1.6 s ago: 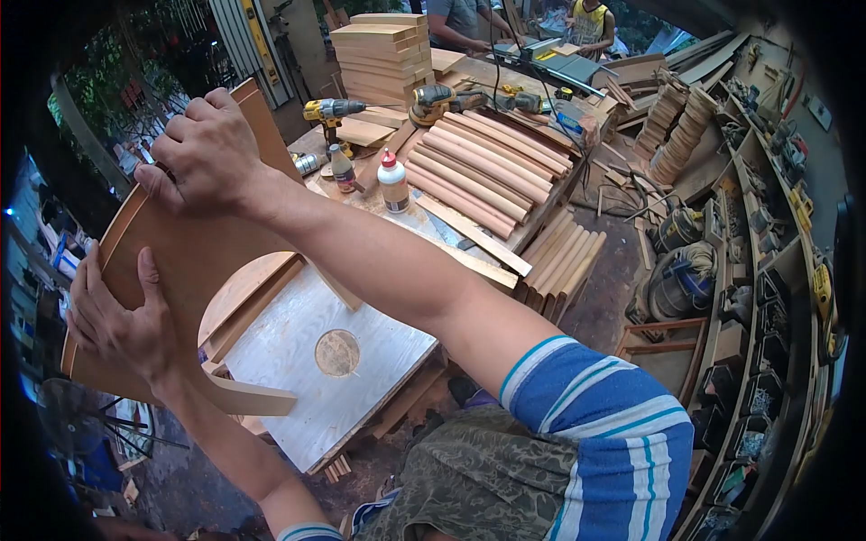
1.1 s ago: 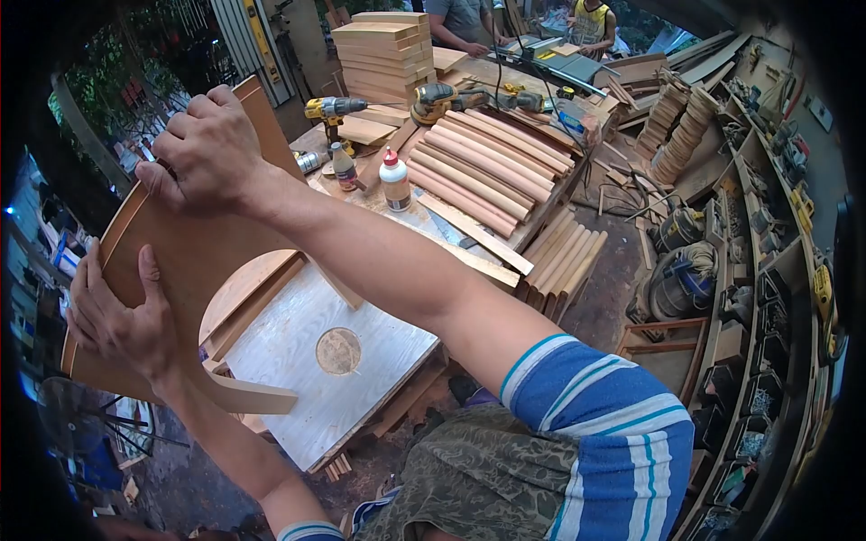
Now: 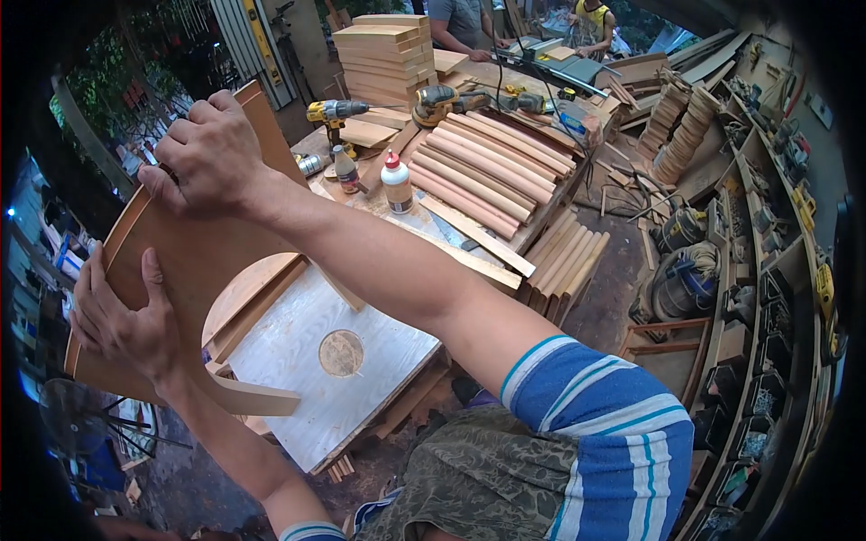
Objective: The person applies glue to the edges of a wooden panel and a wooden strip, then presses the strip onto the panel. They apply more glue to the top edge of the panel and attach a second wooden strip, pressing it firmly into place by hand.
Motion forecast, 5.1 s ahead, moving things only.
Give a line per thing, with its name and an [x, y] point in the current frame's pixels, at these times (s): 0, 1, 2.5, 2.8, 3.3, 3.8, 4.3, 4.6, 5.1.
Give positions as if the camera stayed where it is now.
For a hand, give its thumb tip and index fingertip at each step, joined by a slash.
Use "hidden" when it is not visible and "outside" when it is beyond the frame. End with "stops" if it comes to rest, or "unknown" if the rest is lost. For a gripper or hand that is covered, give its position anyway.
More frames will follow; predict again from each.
arched wooden panel with edge strip: [193, 258] [193, 259] [191, 259] [192, 259] [193, 258] [190, 258] [201, 244] [210, 231] [214, 229]
right hand: [144, 177]/[173, 160] [147, 181]/[172, 160] [144, 179]/[175, 161] [144, 179]/[174, 161] [144, 179]/[173, 160] [143, 179]/[173, 162] [312, 97]/[317, 67] [423, 197]/[421, 201] [452, 208]/[457, 198]

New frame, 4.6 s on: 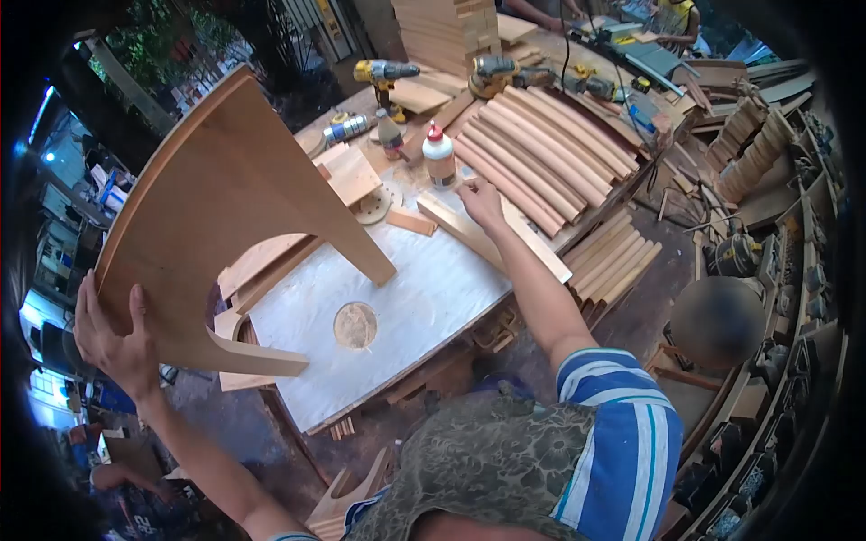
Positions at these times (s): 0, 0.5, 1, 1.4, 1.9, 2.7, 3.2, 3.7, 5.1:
arched wooden panel with edge strip: [210, 216] [207, 222] [220, 214] [222, 205] [221, 199] [217, 203] stops
rounded wooden strip: [506, 187] [506, 187] [504, 184] [507, 183] [548, 190] [455, 282] [456, 286] [457, 290] [439, 305]
left hand: [125, 287]/[88, 269] [122, 266]/[87, 229] [130, 256]/[88, 218] [142, 260]/[100, 222] [141, 260]/[96, 228] [145, 306]/[93, 293] [161, 321]/[106, 312] [155, 332]/[100, 329] [194, 389]/[146, 386]
right hand: [462, 179]/[461, 182] [493, 194]/[501, 183] [516, 200]/[518, 188] [521, 206]/[526, 192] [557, 265]/[570, 236] [484, 348]/[494, 316] [483, 352]/[494, 321] [481, 357]/[492, 328] [463, 369]/[474, 339]

